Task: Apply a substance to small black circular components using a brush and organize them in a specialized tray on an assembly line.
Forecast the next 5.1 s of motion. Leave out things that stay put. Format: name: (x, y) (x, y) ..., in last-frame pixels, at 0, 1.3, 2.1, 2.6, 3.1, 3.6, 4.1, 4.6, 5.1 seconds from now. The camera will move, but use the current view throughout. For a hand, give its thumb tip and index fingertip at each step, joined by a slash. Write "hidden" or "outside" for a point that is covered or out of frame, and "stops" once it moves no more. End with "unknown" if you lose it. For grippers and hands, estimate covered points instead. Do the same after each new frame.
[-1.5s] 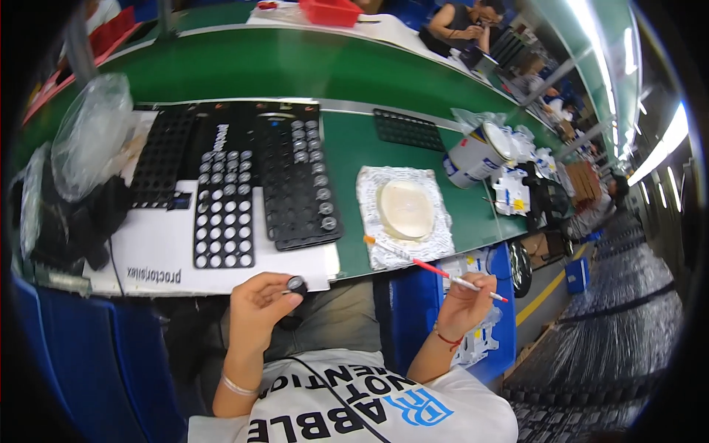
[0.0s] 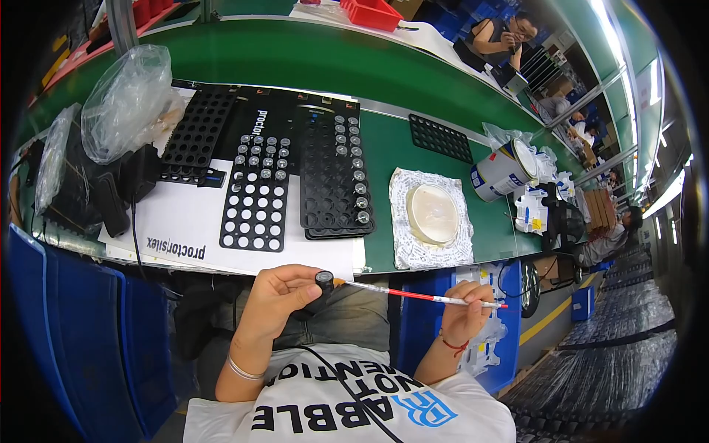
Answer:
red and white paintbrush: (421, 296) (443, 282) (471, 268) (471, 273) (476, 271) (416, 304) (409, 300) (413, 284) (431, 284)
small black round knob: (325, 280) (251, 171) stops
small black round knob: (342, 151) (342, 151) (341, 150) (319, 238) (309, 280) (308, 276) (307, 280) (305, 281) (231, 165)
left hand: (317, 293)/(322, 273) (246, 184)/(236, 178) (339, 157)/(329, 146) (312, 249)/(303, 231) (311, 292)/(302, 276) (305, 287)/(303, 271) (302, 290)/(303, 274) (300, 291)/(305, 274) (236, 176)/(228, 164)
right hand: (477, 300)/(469, 299) (498, 296)/(488, 294) (507, 293)/(495, 288) (492, 287)/(483, 284) (510, 292)/(497, 290) (476, 313)/(470, 309) (468, 304)/(460, 301) (468, 294)/(462, 292) (489, 298)/(481, 295)

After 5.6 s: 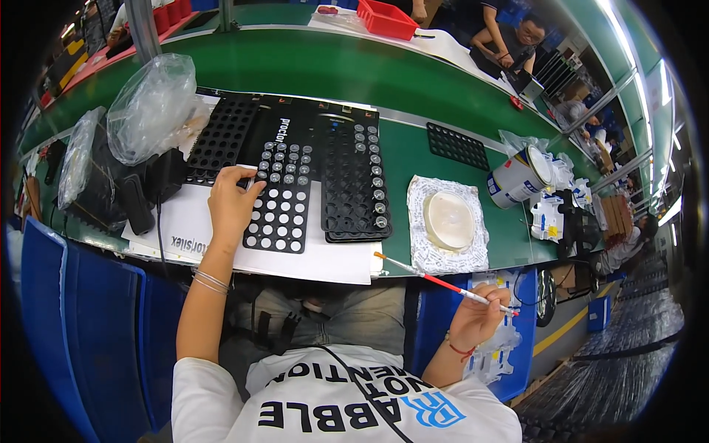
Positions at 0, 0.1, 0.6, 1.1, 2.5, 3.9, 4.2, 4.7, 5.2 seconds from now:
red and white paintbrush: (446, 285) (446, 283) (451, 285) (455, 283) (489, 278) (489, 274) (486, 270) (436, 295) (435, 297)
small black round knob: (360, 147) (360, 147) (360, 147) (360, 147) (362, 147) (324, 298) (329, 287) (343, 272) (341, 277)
left hand: (260, 183)/(251, 175) (260, 184)/(250, 177) (260, 186)/(250, 181) (259, 186)/(249, 181) (358, 158)/(349, 146) (323, 309)/(319, 292) (326, 299)/(326, 281) (337, 281)/(336, 264) (334, 285)/(336, 269)
right hand: (500, 299)/(492, 297) (499, 299)/(492, 296) (503, 302)/(496, 297) (506, 300)/(499, 296) (520, 302)/(513, 299) (513, 289)/(501, 288) (528, 296)/(518, 293) (492, 304)/(480, 301) (490, 304)/(478, 302)

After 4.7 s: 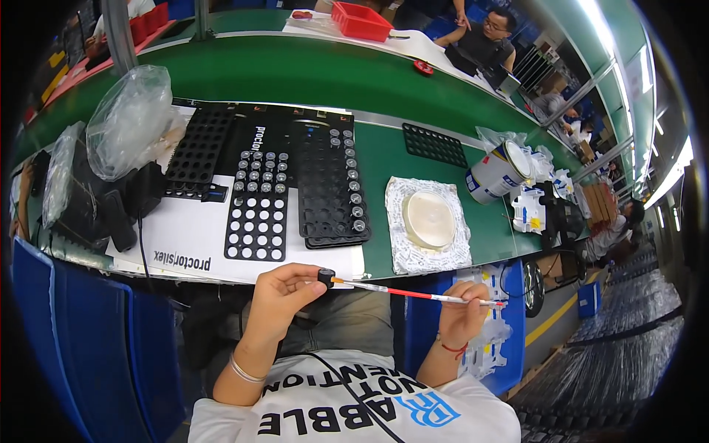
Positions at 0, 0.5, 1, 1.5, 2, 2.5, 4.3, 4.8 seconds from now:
red and white paintbrush: (421, 295) (420, 297) (424, 292) (419, 299) (424, 293) (439, 288) hidden (443, 281)
small black round knob: (326, 277) (325, 282) (323, 282) (325, 279) (328, 282) (273, 199) (279, 202) (280, 198)
left hand: (320, 287)/(318, 270) (317, 290)/(319, 274) (316, 291)/(322, 273) (321, 291)/(322, 272) (320, 290)/(326, 274) (273, 208)/(266, 197) (274, 210)/(271, 207) (276, 210)/(272, 209)
right hand: (479, 300)/(466, 298) (476, 301)/(464, 299) (481, 297)/(471, 297) (479, 301)/(466, 300) (480, 296)/(468, 295) (495, 296)/(482, 295) unknown

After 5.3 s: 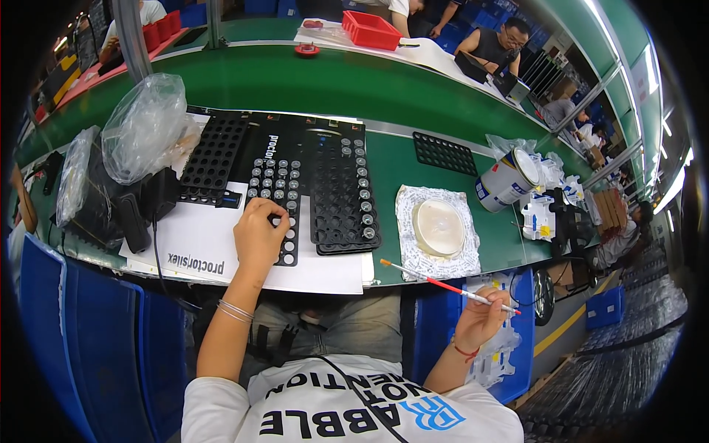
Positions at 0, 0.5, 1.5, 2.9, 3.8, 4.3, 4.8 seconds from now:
red and white paintbrush: (451, 288) (456, 287) (465, 287) (481, 281) (487, 282) (486, 276) (443, 288)
small black round knob: (346, 151) (346, 151) (346, 151) (334, 313) (341, 299) (336, 296) (317, 286)
left hand: (284, 218)/(281, 217) (283, 217)/(280, 215) (338, 236)/(334, 228) (341, 319)/(331, 306) (342, 308)/(342, 292) (335, 306)/(335, 289) (312, 295)/(315, 280)

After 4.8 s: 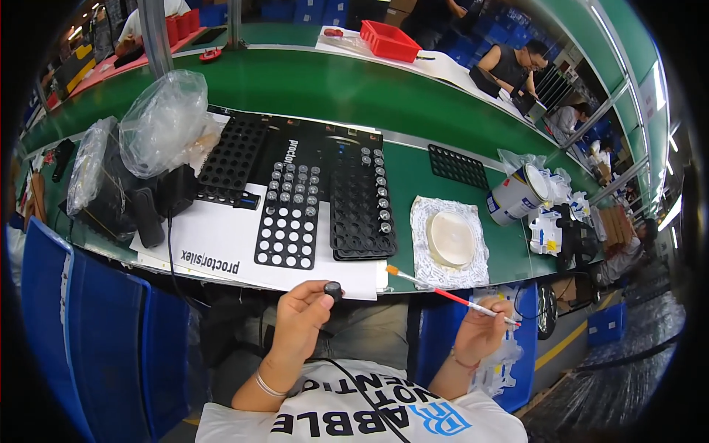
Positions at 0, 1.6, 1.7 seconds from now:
red and white paintbrush: (454, 298) (424, 319) (424, 319)
right hand: (505, 314)/(498, 309) (475, 326)/(477, 320) (475, 327)/(476, 321)

